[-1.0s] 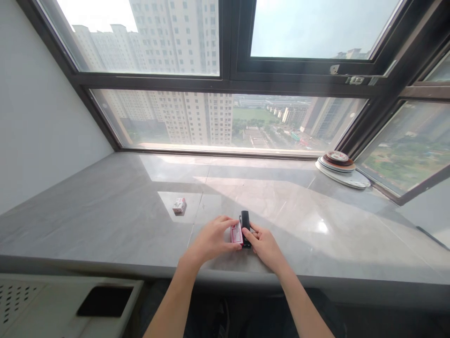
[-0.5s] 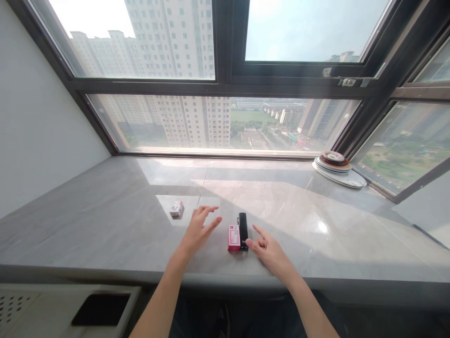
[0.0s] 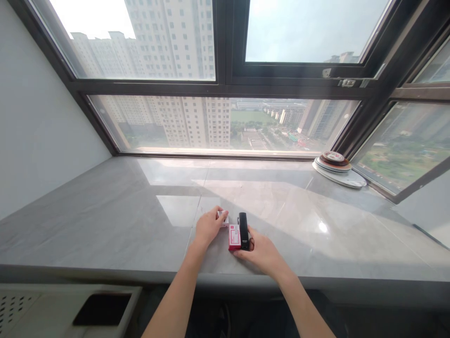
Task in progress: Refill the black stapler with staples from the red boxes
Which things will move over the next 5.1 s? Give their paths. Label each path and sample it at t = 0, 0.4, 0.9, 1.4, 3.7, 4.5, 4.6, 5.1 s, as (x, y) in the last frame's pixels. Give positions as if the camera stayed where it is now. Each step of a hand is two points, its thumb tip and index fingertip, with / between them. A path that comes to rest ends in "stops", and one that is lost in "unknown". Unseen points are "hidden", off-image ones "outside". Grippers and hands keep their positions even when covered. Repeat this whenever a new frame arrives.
black stapler: (244, 231) (249, 229) (316, 219) stops
red staple box: (235, 241) (241, 239) (312, 229) stops
red staple box: (235, 235) (241, 233) (312, 223) stops
red staple box: (235, 238) (241, 236) (312, 226) stops
small white patterned box: (222, 217) (240, 218) (303, 210) (300, 210) stops
left hand: (225, 211)/(223, 216) (236, 214)/(237, 217) (300, 207)/(292, 204) (267, 219)/(266, 211) (225, 237)/(227, 223) (225, 234)/(223, 217) stops
right hand: (238, 253)/(241, 227) (245, 249)/(244, 234) (315, 237)/(311, 232) (330, 232)/(330, 217) unknown

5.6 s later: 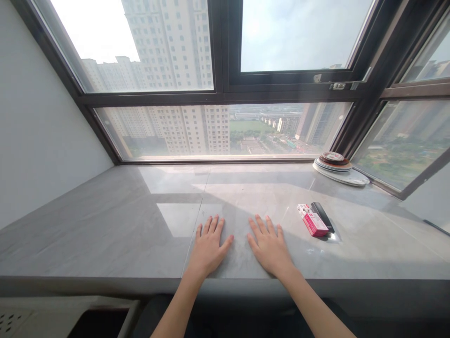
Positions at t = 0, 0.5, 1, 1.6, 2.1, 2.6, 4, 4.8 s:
black stapler: (323, 218) (323, 218) (323, 218) (323, 218) (323, 218) (323, 218) (266, 232) (264, 233)
red staple box: (315, 227) (315, 227) (315, 227) (315, 227) (315, 227) (315, 227) (315, 227) (217, 232)
red staple box: (316, 224) (316, 224) (316, 224) (316, 224) (316, 224) (316, 224) (201, 212) (198, 215)
left hand: (231, 236)/(226, 219) (234, 239)/(229, 219) (238, 243)/(232, 220) (237, 244)/(231, 222) (236, 245)/(230, 223) (236, 242)/(230, 224) (205, 215)/(200, 208) (221, 229)/(218, 222)

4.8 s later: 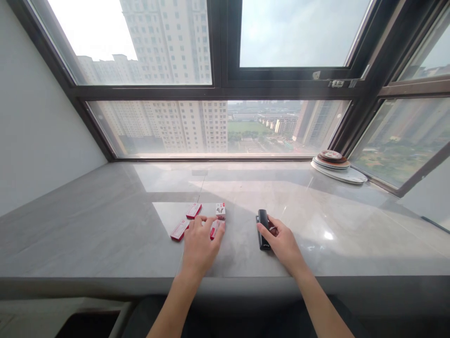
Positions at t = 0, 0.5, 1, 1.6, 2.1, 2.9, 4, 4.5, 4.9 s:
black stapler: (263, 229) (253, 226) (235, 222) (253, 229) stops
red staple box: (214, 229) (231, 242) (233, 247) (234, 248) (236, 248) (237, 247) (231, 248) (242, 246) (241, 246)
left hand: (218, 225)/(216, 218) (237, 250)/(235, 235) (234, 256)/(238, 239) (230, 255)/(233, 244) (234, 256)/(234, 244) (234, 254)/(234, 241) (230, 254)/(233, 241) (227, 239)/(226, 251) (236, 245)/(236, 234)
right hand: (262, 224)/(263, 217) (257, 230)/(251, 219) (232, 220)/(236, 221) (277, 231)/(274, 240) (244, 245)/(250, 254) (239, 231)/(237, 233) (237, 249)/(236, 253) (256, 241)/(259, 253) (277, 234)/(280, 233)

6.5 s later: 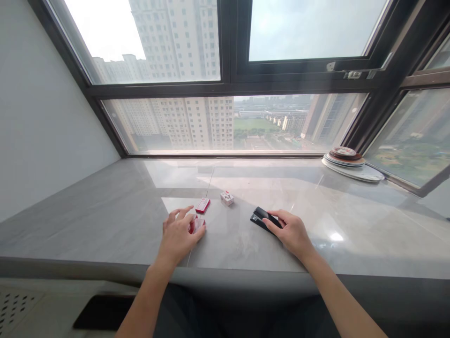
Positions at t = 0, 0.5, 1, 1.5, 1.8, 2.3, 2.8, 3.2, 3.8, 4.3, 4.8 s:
black stapler: (266, 220) (267, 219) (267, 224) (235, 223) (199, 217) (185, 212) stops
red staple box: (197, 224) hidden hidden hidden hidden (174, 221) stops
red staple box: (202, 205) (206, 205) (210, 204) (213, 204) (202, 204) (186, 204) (172, 204) stops
small white patterned box: (227, 198) (227, 198) (228, 199) (222, 204) (211, 204) (194, 203) (179, 203) stops
left hand: (204, 226)/(195, 231) (216, 217)/(215, 197) (237, 209)/(235, 200) (221, 218)/(226, 211) (191, 219)/(196, 210) (172, 210)/(178, 203) (241, 228)/(240, 213) (244, 229)/(238, 211) (245, 230)/(238, 212) stops
right hand: (268, 220)/(268, 216) (268, 219)/(268, 215) (266, 219)/(264, 220) (235, 219)/(231, 223) (197, 214)/(197, 219) (198, 206)/(200, 203) (270, 230)/(269, 213) (268, 230)/(268, 212) unknown

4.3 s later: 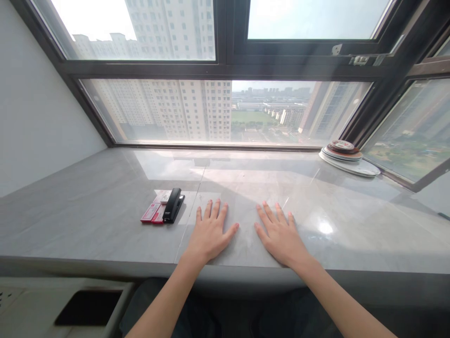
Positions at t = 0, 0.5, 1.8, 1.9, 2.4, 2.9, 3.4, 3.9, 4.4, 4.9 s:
black stapler: (173, 205) (173, 205) (173, 205) (173, 205) (173, 205) (173, 205) (173, 205) (169, 203) (214, 200) (237, 205)
left hand: (237, 226)/(230, 205) (238, 227)/(230, 204) (240, 229)/(229, 206) (240, 230)/(229, 206) (235, 235)/(230, 211) (234, 234)/(230, 212) (232, 233)/(231, 212) (228, 234)/(230, 215) (222, 225)/(227, 226) (232, 231)/(234, 213)

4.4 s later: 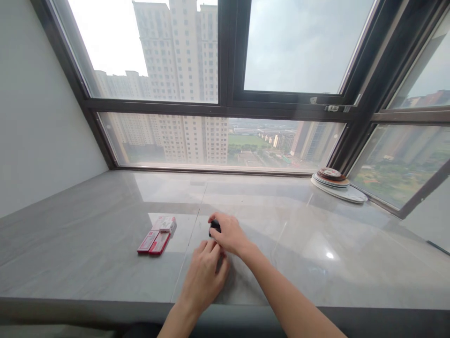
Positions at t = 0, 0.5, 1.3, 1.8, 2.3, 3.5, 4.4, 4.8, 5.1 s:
black stapler: (215, 228) (238, 234) (252, 236) (252, 236) (252, 236) (252, 236) (252, 236) (251, 237) (253, 242)
red staple box: (160, 243) (160, 243) (160, 243) (187, 256) (246, 260) (242, 260) (244, 259) (243, 260) (246, 263)
left hand: (224, 257)/(228, 257) (233, 263)/(235, 243) (203, 248)/(201, 237) (184, 264)/(190, 255) (245, 273)/(248, 252) (240, 268)/(243, 251) (229, 248)/(230, 249) (231, 250)/(230, 241) (233, 255)/(231, 246)
right hand: (215, 230)/(209, 222) (241, 221)/(240, 219) (273, 258)/(270, 262) (268, 261)/(265, 262) (252, 252)/(254, 258) (250, 256)/(250, 259) (247, 264)/(244, 250) (240, 251)/(237, 250) (237, 243)/(235, 243)

